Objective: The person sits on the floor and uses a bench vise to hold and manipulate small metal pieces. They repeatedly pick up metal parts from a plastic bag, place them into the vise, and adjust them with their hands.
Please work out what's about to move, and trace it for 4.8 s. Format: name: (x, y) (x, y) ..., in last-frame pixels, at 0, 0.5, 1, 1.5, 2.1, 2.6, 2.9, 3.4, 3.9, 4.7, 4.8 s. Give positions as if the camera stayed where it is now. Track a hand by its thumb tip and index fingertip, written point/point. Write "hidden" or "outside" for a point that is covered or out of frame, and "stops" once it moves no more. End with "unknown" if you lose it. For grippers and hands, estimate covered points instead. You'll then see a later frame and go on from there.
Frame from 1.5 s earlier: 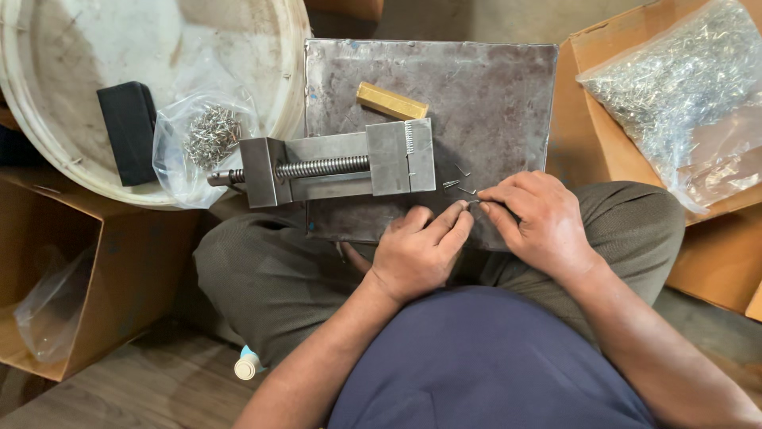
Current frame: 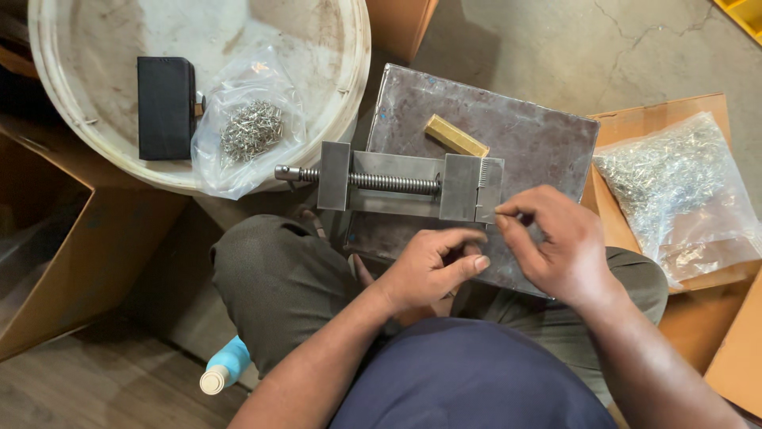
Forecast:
small metal pin: (488, 214) (477, 207) (481, 200) (481, 200) (481, 200) (481, 200) (481, 200) (481, 200) (481, 200) hidden hidden
small metal pin: hidden hidden hidden hidden (505, 226) (505, 229) (505, 228) (501, 250) (500, 222) hidden hidden
left hand: (483, 264)/(487, 243) (481, 261)/(488, 236) (478, 255)/(479, 241) (486, 260)/(485, 241) (487, 261)/(487, 238) (488, 263)/(488, 237) (496, 257)/(492, 231) (498, 254)/(491, 253) (487, 254)/(485, 232) stops
right hand: (505, 220)/(507, 212) (489, 218)/(489, 208) (517, 216)/(521, 208) (508, 219)/(517, 215) (529, 225)/(528, 214) (514, 228)/(515, 223) (516, 226)/(519, 223) (509, 249)/(513, 241) (518, 229)/(522, 221) (526, 210)/(525, 199) (528, 226)/(524, 216)

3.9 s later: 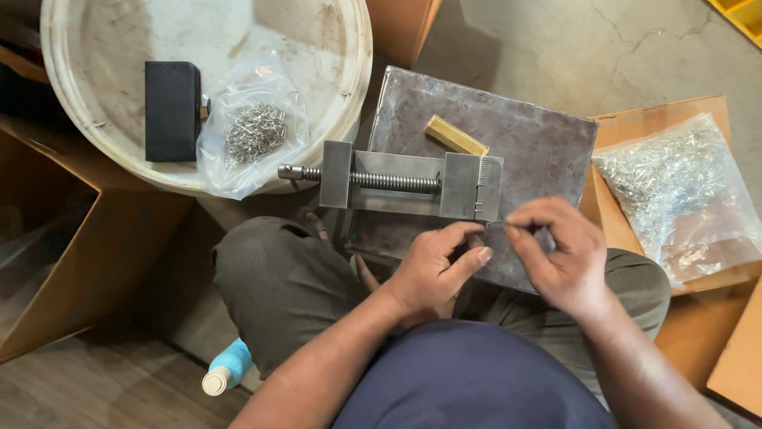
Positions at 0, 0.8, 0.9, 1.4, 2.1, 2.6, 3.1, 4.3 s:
small metal pin: (503, 226) (503, 226) (503, 226) (504, 233) (505, 222) (482, 207) (481, 209) hidden
left hand: (485, 255)/(483, 233) (485, 253)/(481, 231) (484, 251)/(481, 232) (493, 255)/(492, 231) (493, 265)/(492, 238) (490, 266)/(491, 241) (491, 266)/(492, 240) (490, 265)/(483, 257)
right hand: (515, 230)/(519, 222) (522, 211)/(521, 201) (525, 228)/(521, 217) (514, 243)/(518, 239) (517, 229)/(522, 223) (493, 211)/(497, 205) (492, 213)/(498, 206) (499, 226)/(500, 216)

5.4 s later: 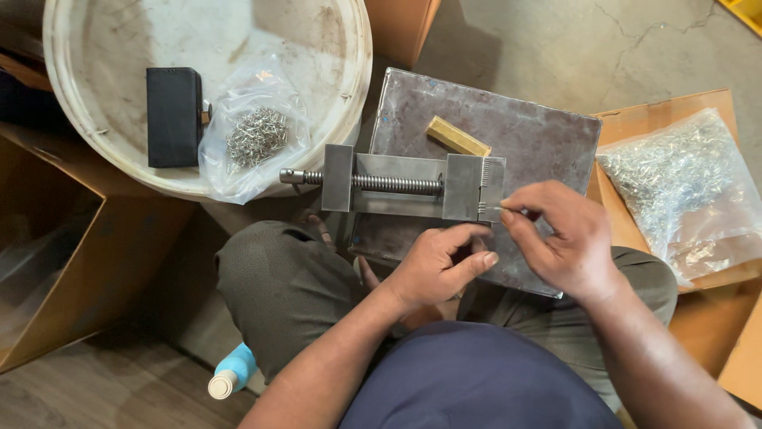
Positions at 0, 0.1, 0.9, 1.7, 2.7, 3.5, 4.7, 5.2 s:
left hand: (493, 259)/(492, 239) (493, 261)/(492, 239) (489, 262)/(485, 250) (490, 269)/(475, 269) (489, 263)/(489, 243) (486, 260)/(486, 258) (481, 270)/(476, 257) (407, 264)/(405, 251)
right hand: (510, 212)/(514, 205) (502, 208)/(507, 199) (506, 207)/(504, 194) (500, 230)/(501, 219) (517, 240)/(513, 238) (507, 240)/(512, 233) (565, 197)/(567, 186) (645, 222)/(651, 214)

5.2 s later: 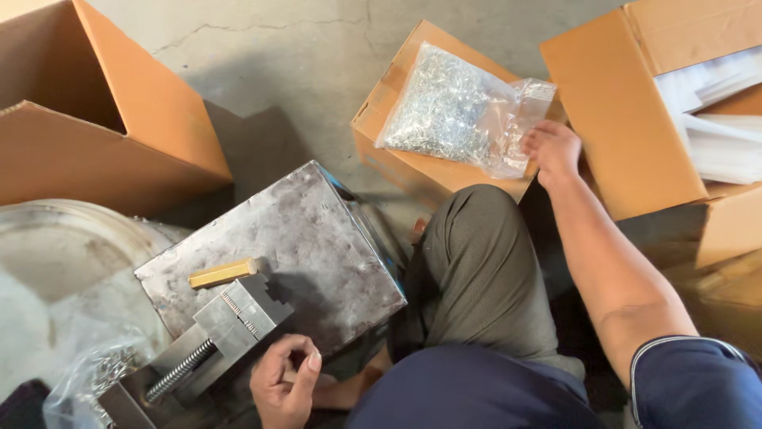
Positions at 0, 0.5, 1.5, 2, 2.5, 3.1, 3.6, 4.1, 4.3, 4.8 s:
bunch of small metal pins: hidden hidden (529, 152) (572, 124) (386, 230) (322, 283) (316, 288) stops
left hand: (315, 353)/(308, 344) (320, 345)/(314, 332) (332, 335)/(327, 325) (346, 317)/(338, 314) (347, 316)/(340, 311) (349, 318)/(344, 306) (357, 305)/(349, 291) (350, 303)/(347, 301) (349, 308)/(353, 303) (340, 301)/(355, 306)
right hand: (535, 133)/(536, 122) (490, 168)/(495, 148) (528, 140)/(530, 135) (577, 114)/(577, 107) (415, 219)/(411, 204) (363, 256)/(361, 242) (365, 255)/(360, 245) (385, 270)/(391, 275) (381, 288)/(375, 272) (365, 296)/(358, 289)

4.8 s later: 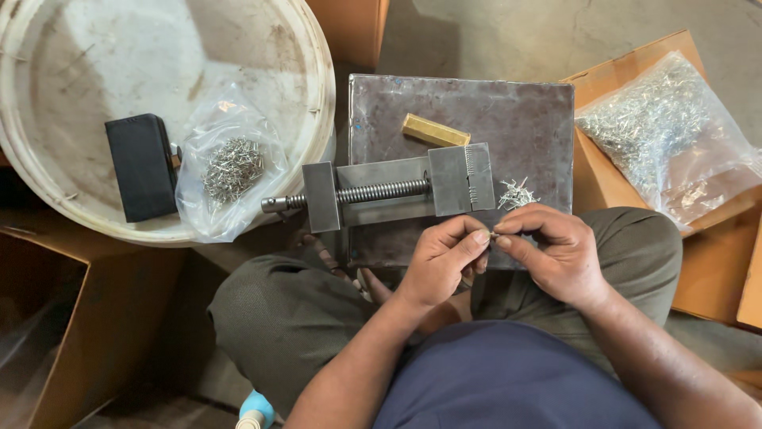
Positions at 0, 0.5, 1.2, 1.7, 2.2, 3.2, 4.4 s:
small metal pin: (493, 236) (479, 203) (473, 197) (472, 197) (471, 195) (469, 196) hidden
left hand: (480, 234)/(487, 246) (489, 238)/(486, 237) (495, 242)/(491, 236) (497, 243)/(487, 236) (498, 246)/(490, 237) (493, 244)/(484, 234) (500, 248)/(491, 238)
right hand: (503, 242)/(504, 231) (492, 208)/(493, 196) (484, 201)/(486, 192) (482, 198)/(486, 190) (482, 194)/(485, 186) (484, 203)/(479, 190) (528, 213)/(527, 202)

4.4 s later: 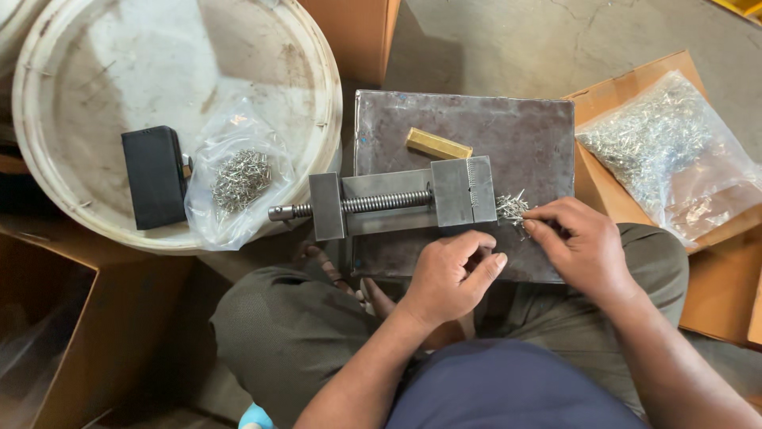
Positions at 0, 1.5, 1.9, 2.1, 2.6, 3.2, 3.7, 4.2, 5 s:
small metal pin: hidden (500, 244) (501, 248) (501, 249) (501, 254) (504, 250) (479, 217) (471, 216) hidden
left hand: (502, 258)/(493, 248) (500, 261)/(500, 249) (511, 266)/(503, 256) (507, 260)/(501, 258) (498, 263)/(493, 267) (498, 256)/(498, 251) (499, 261)/(494, 234) (499, 261)/(492, 235) (496, 256)/(490, 242)
right hand: (529, 225)/(528, 215) (513, 246)/(512, 239) (519, 253)/(508, 238) (513, 258)/(505, 238) (512, 264)/(510, 247) (517, 256)/(513, 248) (493, 224)/(496, 215) (484, 227)/(483, 214) (523, 240)/(529, 233)

